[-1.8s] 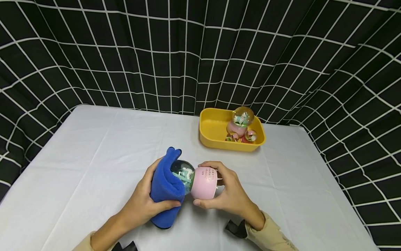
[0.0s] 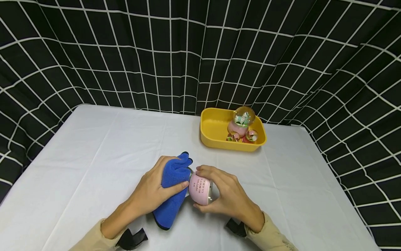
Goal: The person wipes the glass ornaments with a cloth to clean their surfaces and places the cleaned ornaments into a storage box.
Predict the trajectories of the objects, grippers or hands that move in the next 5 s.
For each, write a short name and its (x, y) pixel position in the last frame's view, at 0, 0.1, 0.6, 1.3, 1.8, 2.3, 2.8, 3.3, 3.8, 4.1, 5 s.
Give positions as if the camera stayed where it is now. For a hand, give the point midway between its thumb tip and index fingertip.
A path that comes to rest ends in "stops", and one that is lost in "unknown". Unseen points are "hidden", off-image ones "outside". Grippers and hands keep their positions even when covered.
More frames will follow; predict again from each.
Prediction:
blue cleaning cloth: (172, 191) (175, 188) (178, 183) (169, 199) (161, 197) (156, 194) (168, 183) (166, 181) (169, 178) (173, 179) (174, 175)
snow globe with pink base: (190, 187) (193, 184) (198, 181) (191, 197) (190, 202) (196, 192) (201, 179) (202, 176) (202, 173) (201, 172) (206, 168)
left hand: (189, 171) (191, 166) (194, 169) (191, 176) (182, 179) (177, 165) (185, 174) (183, 171) (185, 167) stops
right hand: (199, 190) (202, 187) (206, 185) (202, 201) (201, 205) (210, 197) (212, 184) (212, 181) (213, 178) (211, 179) (218, 170)

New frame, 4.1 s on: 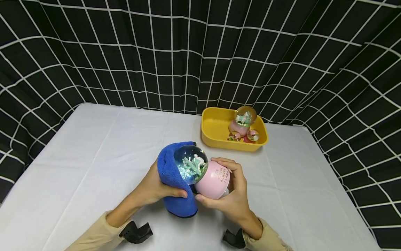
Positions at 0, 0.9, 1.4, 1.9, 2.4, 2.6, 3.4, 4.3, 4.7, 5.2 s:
blue cleaning cloth: (173, 178) (175, 175) (179, 178) (182, 186) (188, 205) (188, 204) (182, 186) (174, 178) (170, 180) (173, 182)
snow globe with pink base: (202, 172) (207, 168) (207, 166) (211, 172) (207, 177) (206, 175) (210, 164) (205, 176) (203, 182) (203, 182)
left hand: (190, 168) (188, 166) (190, 164) (196, 177) (202, 183) (202, 179) (188, 161) (190, 162) (183, 162) (191, 165)
right hand: (212, 179) (218, 170) (221, 168) (223, 168) (218, 170) (214, 167) (214, 167) (205, 180) (206, 185) (204, 185)

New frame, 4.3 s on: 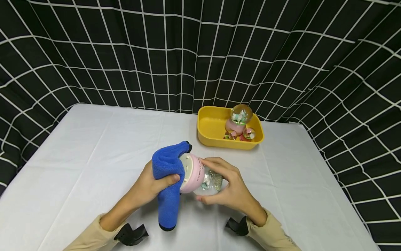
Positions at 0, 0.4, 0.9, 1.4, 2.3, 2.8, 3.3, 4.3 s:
blue cleaning cloth: (169, 178) (165, 179) (168, 182) (163, 182) (163, 181) (163, 173) (176, 183) (172, 192)
snow globe with pink base: (200, 176) (198, 181) (198, 182) (195, 186) (196, 186) (199, 177) (199, 177) (198, 186)
left hand: (185, 162) (178, 162) (186, 165) (176, 162) (176, 162) (172, 159) (191, 173) (194, 179)
right hand: (201, 179) (201, 184) (199, 185) (198, 188) (199, 188) (203, 182) (204, 179) (200, 188)

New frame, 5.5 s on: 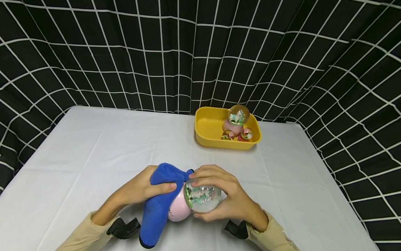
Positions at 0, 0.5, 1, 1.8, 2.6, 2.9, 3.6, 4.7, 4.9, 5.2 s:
blue cleaning cloth: (160, 200) (160, 193) (162, 187) (170, 186) (169, 194) (165, 192) (162, 199) (167, 199) (175, 199) (178, 201)
snow globe with pink base: (194, 199) (196, 187) (196, 177) (198, 177) (194, 186) (193, 190) (194, 197) (207, 174) (211, 163) (215, 157)
left hand: (181, 183) (179, 175) (182, 172) (189, 177) (191, 179) (184, 174) (183, 180) (178, 176) (181, 183) (184, 189)
right hand: (198, 201) (203, 192) (205, 174) (206, 173) (197, 183) (197, 186) (201, 196) (221, 179) (225, 172) (228, 164)

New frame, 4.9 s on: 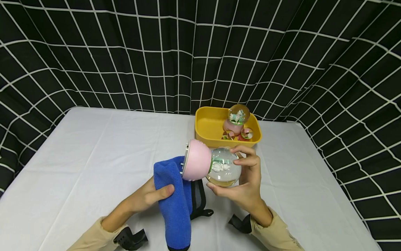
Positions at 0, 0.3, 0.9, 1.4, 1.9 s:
blue cleaning cloth: (175, 199) (179, 202) (169, 196) (155, 175) (172, 175)
snow globe with pink base: (212, 164) (216, 157) (220, 142) (221, 125) (215, 124)
left hand: (181, 183) (184, 190) (181, 181) (169, 160) (186, 162)
right hand: (226, 172) (229, 165) (230, 144) (229, 120) (216, 117)

